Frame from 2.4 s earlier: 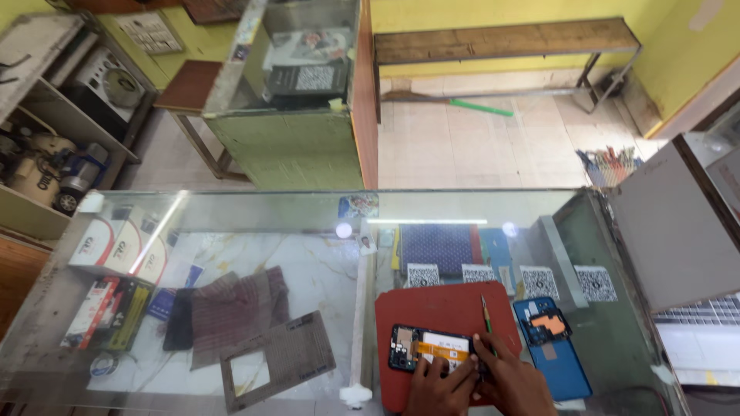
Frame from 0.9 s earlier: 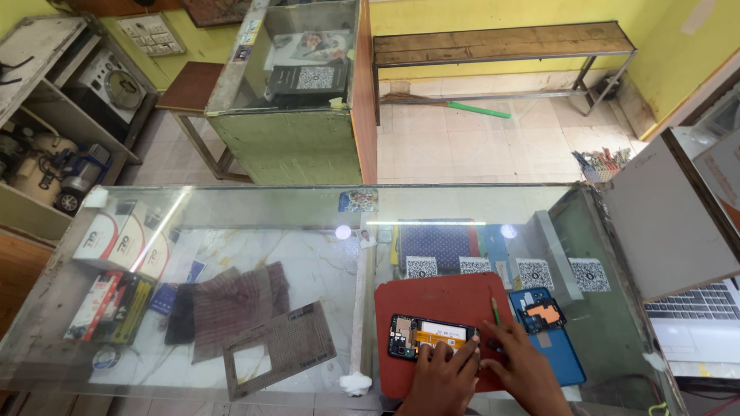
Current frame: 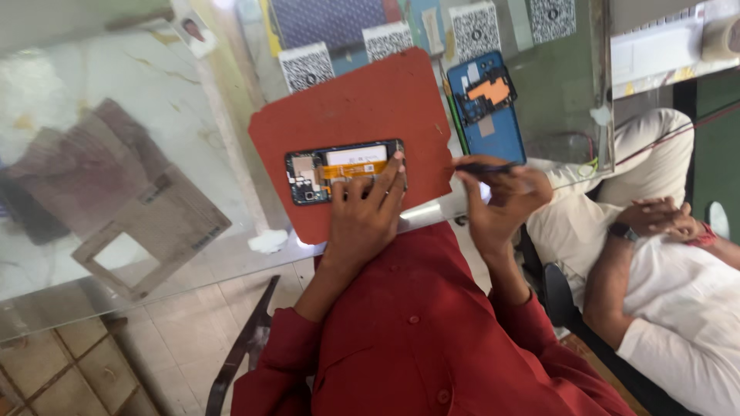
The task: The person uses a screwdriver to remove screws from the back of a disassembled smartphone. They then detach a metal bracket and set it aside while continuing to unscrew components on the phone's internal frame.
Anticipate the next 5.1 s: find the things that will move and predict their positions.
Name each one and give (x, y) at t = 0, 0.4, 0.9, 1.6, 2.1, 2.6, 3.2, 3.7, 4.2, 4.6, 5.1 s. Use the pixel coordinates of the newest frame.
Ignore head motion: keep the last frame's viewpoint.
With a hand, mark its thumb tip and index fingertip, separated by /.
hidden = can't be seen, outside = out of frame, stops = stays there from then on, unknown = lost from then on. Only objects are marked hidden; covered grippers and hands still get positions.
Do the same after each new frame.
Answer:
opened smartphone with exposed battery: (345, 172) (345, 174) (345, 175) (346, 173) (355, 171) (359, 168) stops
black and purple precision screwdriver: (486, 169) (574, 152) (549, 159) (551, 157) (477, 141) (477, 137) (478, 138) (470, 147) (442, 139) (443, 136) (437, 140)
right hand: (466, 168)/(516, 166) (542, 147)/(627, 162) (521, 160)/(602, 155) (522, 156)/(612, 154) (454, 141)/(528, 136) (452, 137)/(526, 131) (453, 138)/(529, 131) (449, 144)/(512, 147) (428, 140)/(470, 136) (422, 140)/(468, 129) (426, 149)/(461, 138)

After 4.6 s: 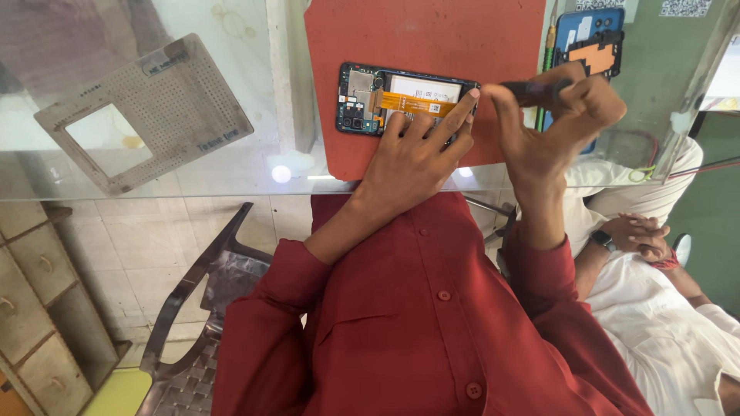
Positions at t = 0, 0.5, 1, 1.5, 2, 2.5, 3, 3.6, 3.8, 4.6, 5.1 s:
black and purple precision screwdriver: (530, 90) (519, 93) (521, 96) (519, 94) (522, 97) (503, 82) (494, 78) (575, 89) (656, 117) (627, 148) (621, 148)
left hand: (450, 143)/(456, 125) (451, 148)/(458, 131) (452, 146)/(459, 130) (452, 148)/(458, 130) (452, 146)/(459, 130) (454, 143)/(468, 110) (449, 148)/(465, 115) (455, 148)/(465, 121) (452, 155)/(462, 122) (464, 151)/(456, 153) (461, 152)/(450, 163)
right hand: (497, 89)/(569, 89) (498, 100)/(555, 97) (494, 89)/(562, 92) (483, 106)/(557, 104) (500, 94)/(572, 92) (481, 80)/(512, 70) (480, 83)/(515, 62) (552, 87)/(622, 96) (635, 103)/(710, 136) (622, 146)/(676, 158) (615, 148)/(673, 156)

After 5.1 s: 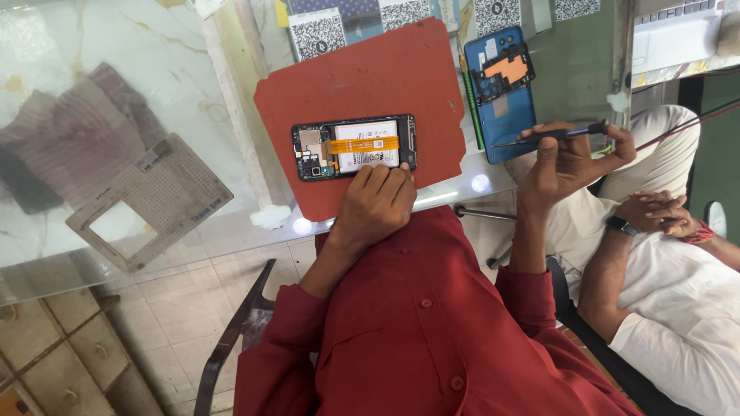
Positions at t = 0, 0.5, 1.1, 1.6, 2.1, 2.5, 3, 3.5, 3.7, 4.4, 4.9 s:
black and purple precision screwdriver: (555, 135) (509, 125) (468, 119) (467, 119) (466, 121) (466, 121) (462, 130) (428, 131) (429, 123) (426, 116) (431, 123)
left hand: (408, 172)/(401, 184) (409, 182)/(402, 184) (410, 186)/(405, 186) stops
right hand: (547, 136)/(605, 131) (502, 123)/(563, 125) (458, 118)/(516, 120) (457, 116)/(513, 120) (453, 118)/(509, 124) (453, 116)/(508, 122) (450, 127)/(498, 137) (423, 132)/(450, 135) (406, 127)/(448, 122) (407, 129)/(445, 113) (402, 126)/(449, 112)

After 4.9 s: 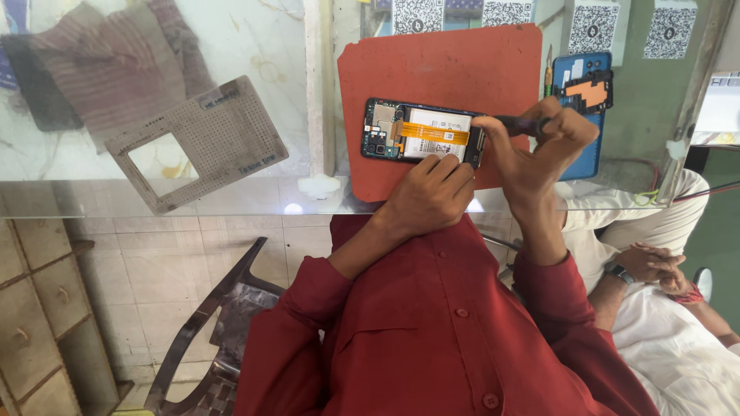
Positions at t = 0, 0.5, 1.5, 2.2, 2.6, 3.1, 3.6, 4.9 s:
black and purple precision screwdriver: (516, 124) (515, 119) (617, 179) (594, 177) (551, 168) (547, 167) (546, 173) (513, 178)
left hand: (464, 188)/(456, 191) (466, 188)/(458, 190) (467, 177)/(473, 168) (462, 183)/(459, 181) (455, 181)/(470, 158) stops
right hand: (479, 121)/(543, 115) (495, 124)/(547, 113) (604, 177)/(672, 185) (587, 178)/(667, 187) (538, 164)/(615, 165) (533, 165)/(609, 166) (527, 170)/(598, 178) (492, 177)/(547, 190)

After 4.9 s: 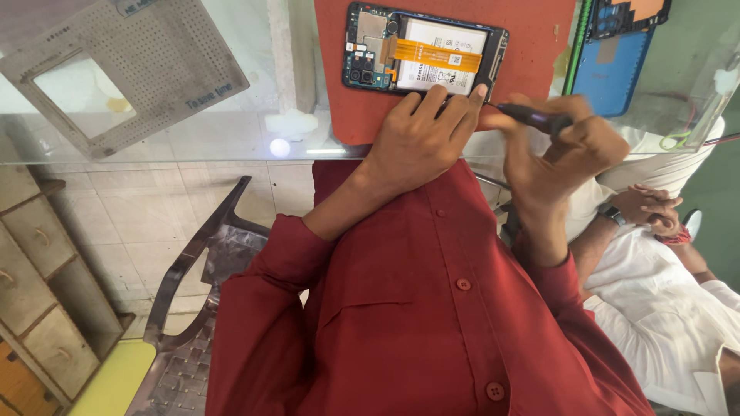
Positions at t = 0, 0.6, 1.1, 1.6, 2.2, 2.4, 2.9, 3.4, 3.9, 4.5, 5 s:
opened smartphone with exposed battery: (424, 53) (423, 53) (421, 56) (425, 46) (469, 91) (459, 90) (464, 79) (460, 93) (449, 94) (430, 28) (429, 30)
black and purple precision screwdriver: (531, 116) (526, 120) (534, 121) (607, 105) (570, 181) (561, 200) (560, 206) (586, 154) (579, 160) (636, 61) (583, 81)
left hand: (464, 119)/(480, 82) (466, 114)/(479, 83) (468, 114)/(481, 74) (489, 91)/(508, 5) (470, 127)/(482, 97) (470, 128)/(474, 101) (476, 124)/(483, 103) (485, 136)/(470, 85) (478, 138)/(473, 94) (497, 64)/(513, 15) (487, 78)/(511, 9)
right hand: (503, 113)/(572, 132) (509, 128)/(565, 143) (517, 111)/(574, 130) (564, 106)/(588, 103) (489, 121)/(520, 97) (490, 138)/(517, 104) (487, 125)/(502, 112) (501, 119)/(530, 90) (518, 89)/(515, 95) (621, 66)/(654, 41) (565, 76)/(644, 90)

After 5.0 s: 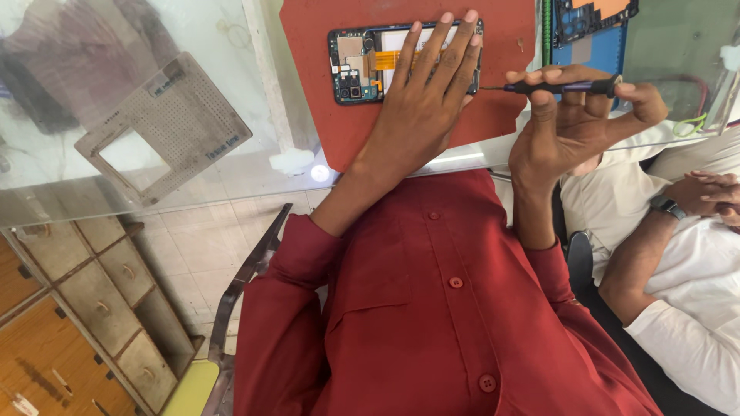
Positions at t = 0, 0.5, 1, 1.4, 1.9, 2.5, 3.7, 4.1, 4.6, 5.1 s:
black and purple precision screwdriver: (555, 88) (543, 94) (505, 107) (509, 98) (652, 100) (642, 101) (539, 93) (537, 94) (536, 99) (537, 106)
left hand: (469, 96)/(474, 33) (470, 96)/(474, 34) (471, 98)/(471, 36) (467, 99)/(468, 43) (442, 128)/(462, 99) (442, 120)/(455, 95) (440, 127)/(445, 97) stops
right hand: (537, 85)/(618, 88) (528, 89)/(599, 95) (496, 105)/(547, 110) (472, 96)/(539, 104) (648, 95)/(736, 99) (638, 98)/(718, 97) (543, 92)/(612, 90) (543, 91)/(610, 93) (538, 94)/(608, 103) (535, 97)/(604, 115)

